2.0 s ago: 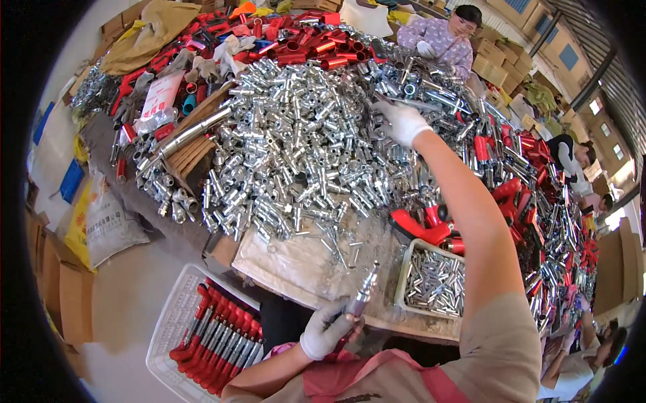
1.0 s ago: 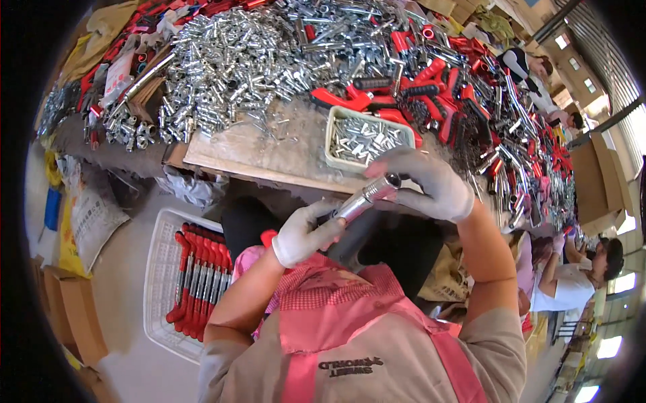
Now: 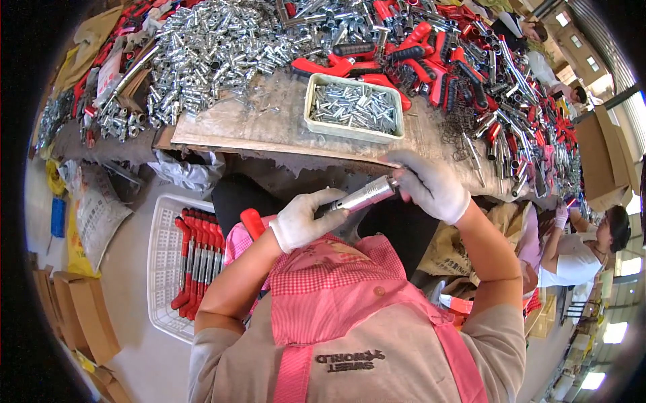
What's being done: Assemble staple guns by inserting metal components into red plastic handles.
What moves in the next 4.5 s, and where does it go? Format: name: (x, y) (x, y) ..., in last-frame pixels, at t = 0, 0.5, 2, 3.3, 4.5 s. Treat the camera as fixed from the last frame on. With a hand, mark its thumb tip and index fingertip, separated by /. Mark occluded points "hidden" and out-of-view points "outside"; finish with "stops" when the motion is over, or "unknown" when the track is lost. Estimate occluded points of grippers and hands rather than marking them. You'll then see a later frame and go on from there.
red staple gun with steel barrel: (323, 211) (327, 215) (348, 249) (327, 227) hidden
left hand: (346, 217)/(348, 200) (349, 222)/(351, 206) (340, 234)/(344, 240) (316, 226)/(315, 222) (339, 211)/(332, 219)
right hand: (396, 190)/(385, 153) (392, 195)/(378, 160) (355, 262)/(360, 246) (326, 230)/(336, 227) (341, 237)/(345, 238)

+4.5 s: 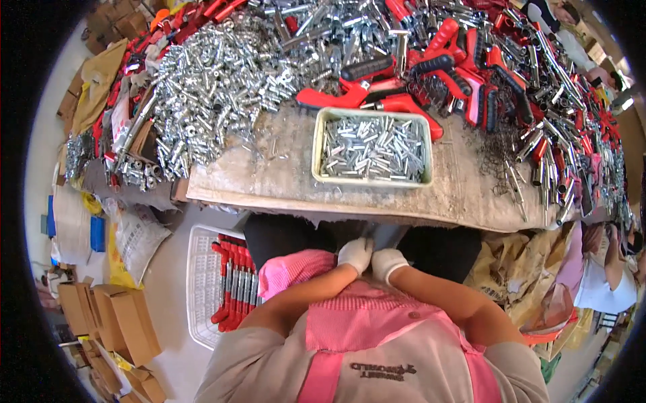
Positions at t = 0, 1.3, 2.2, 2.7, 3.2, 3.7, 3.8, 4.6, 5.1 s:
red staple gun with steel barrel: hidden (228, 270) (221, 278) stops
left hand: (372, 239)/(366, 245) (245, 277)/(228, 257) (219, 304)/(216, 300) (232, 311)/(224, 306) (234, 307)/(229, 303) (262, 292)/(244, 284) (260, 289)/(244, 285) (341, 242)/(347, 236) (373, 233)/(380, 229)
right hand: (373, 267)/(378, 266) (357, 256)/(353, 234) (384, 257)/(386, 252) (398, 275)/(401, 269) (406, 272)/(408, 266) (406, 279)/(409, 271) (398, 283)/(399, 275) (522, 201)/(532, 193) (548, 164)/(552, 163)

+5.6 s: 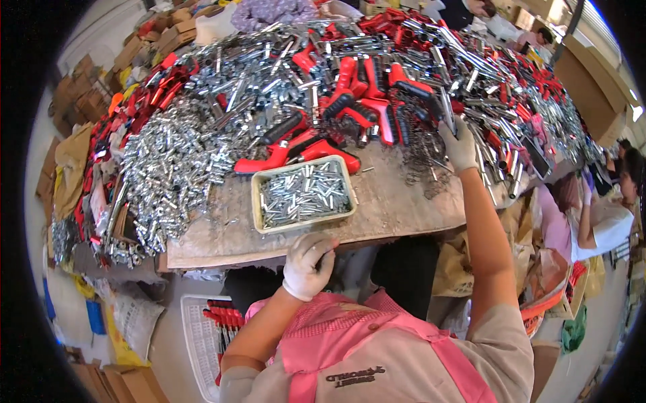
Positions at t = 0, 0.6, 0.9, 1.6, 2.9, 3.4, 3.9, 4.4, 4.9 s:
slim steel barrel tube: (448, 113) (397, 165) (402, 162) (336, 239) (319, 286) (265, 279) (267, 273) (271, 264) (266, 260)
short steel fitting: hidden hidden (280, 111) (294, 244) (273, 281) (294, 295) (267, 308) (272, 294) (271, 290)
left hand: (328, 250)/(332, 242) (293, 116)/(288, 113) (286, 117)/(277, 110) (281, 242)/(289, 233) (273, 279)/(274, 267) (278, 279)/(286, 263) (255, 272)/(275, 263) (263, 264)/(272, 251) (260, 262)/(266, 248)
right hand: (442, 124)/(444, 123) (395, 186)/(401, 173) (397, 185)/(402, 171) (359, 244)/(349, 230) (346, 294)/(328, 285) (300, 274)/(281, 262) (333, 108)/(334, 94) (371, 103)/(370, 103) (299, 107)/(295, 89)

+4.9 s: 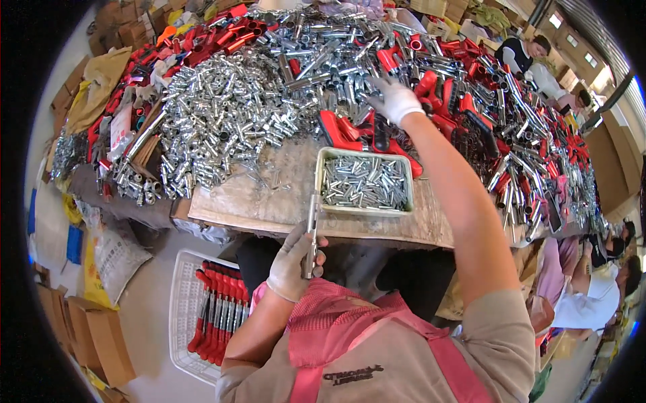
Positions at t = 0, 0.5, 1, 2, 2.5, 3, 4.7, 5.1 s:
slim steel barrel tube: (311, 235) (311, 221) (288, 228) (349, 275) (346, 265) (324, 257) (375, 277) hidden
wide steel sleeve: hidden hidden (311, 81) (376, 258) (364, 243) (336, 223) (390, 251) hidden
red cylindrical sleeve: hidden hidden hidden hidden hidden hidden (495, 188) (387, 277)
left hand: (305, 235)/(313, 223) (300, 216)/(314, 211) (283, 230)/(287, 228) (351, 258)/(363, 254) (343, 254)/(357, 252) (316, 237)/(329, 245) (387, 266)/(388, 262) (384, 290)/(383, 254)
right hand: (375, 99)/(375, 81) (357, 137)/(351, 132) (325, 86)/(319, 74) (376, 223)/(363, 240) (371, 204)/(362, 202) (383, 189)/(378, 182) (498, 185)/(503, 168) (393, 288)/(386, 269)

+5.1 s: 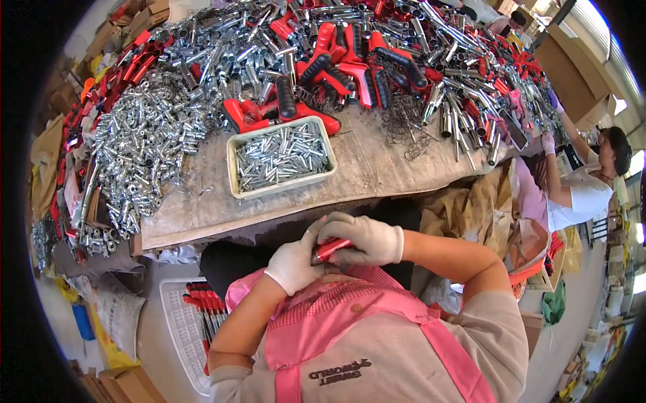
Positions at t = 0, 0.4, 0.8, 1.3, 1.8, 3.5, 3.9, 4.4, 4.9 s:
red cylindrical sleeve: (331, 249) (316, 236) (308, 226) (297, 216) (285, 227) (291, 229) (302, 230) (303, 227) (298, 219)
red and black pistol-grip handle: (362, 80) (362, 80) (362, 80) (362, 80) (390, 72) (405, 101) stops
red and black pistol-grip handle: (396, 57) (396, 57) (396, 57) (392, 49) stops
left hand: (335, 262)/(322, 225) (328, 256)/(320, 234) (322, 246)/(317, 228) (316, 236)/(309, 226) (301, 243)/(297, 235) (308, 244)/(304, 236) (315, 246)/(311, 239) (318, 244)/(313, 237) (312, 240)/(300, 221)
right hand: (337, 259)/(323, 241) (389, 85)/(396, 73) (383, 91)/(394, 74) (406, 59)/(411, 49) (414, 59)/(411, 51) (423, 96)/(423, 86) (393, 82)/(388, 76) (360, 99)/(355, 90) (327, 153)/(320, 141)

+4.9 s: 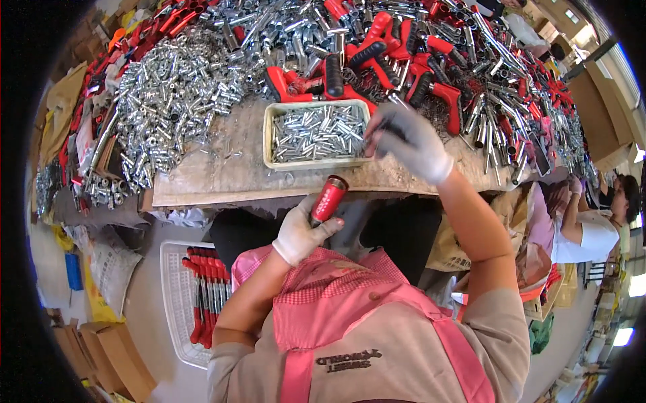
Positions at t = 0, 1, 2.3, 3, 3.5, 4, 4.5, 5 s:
slim steel barrel tube: hidden hidden hidden hidden (254, 248) (214, 203) (225, 199) (237, 202)
red cylindrical sleeve: (328, 199) (280, 190) (323, 276) (331, 287) (319, 253) (287, 232) (288, 224) (293, 223)
dark coil spring: (382, 131) (278, 159) (347, 264) hidden hidden hidden hidden hidden
red and black pistol-grip handle: (373, 60) (372, 65) (384, 245) (368, 250) (374, 270) (339, 263) (333, 243) (338, 239)
left hand: (339, 224)/(329, 203) (304, 204)/(298, 185) (326, 298)/(327, 278) (332, 307)/(335, 299) (296, 251)/(301, 243) (210, 182)/(219, 175) (221, 174)/(237, 181) (233, 172)/(246, 185)
right hand: (377, 139)/(373, 126) (375, 60)/(383, 36) (385, 261)/(372, 241) (371, 271)/(357, 266) (353, 241)/(348, 267) (331, 260)/(320, 251) (327, 258)/(326, 236) (328, 255)/(328, 225)

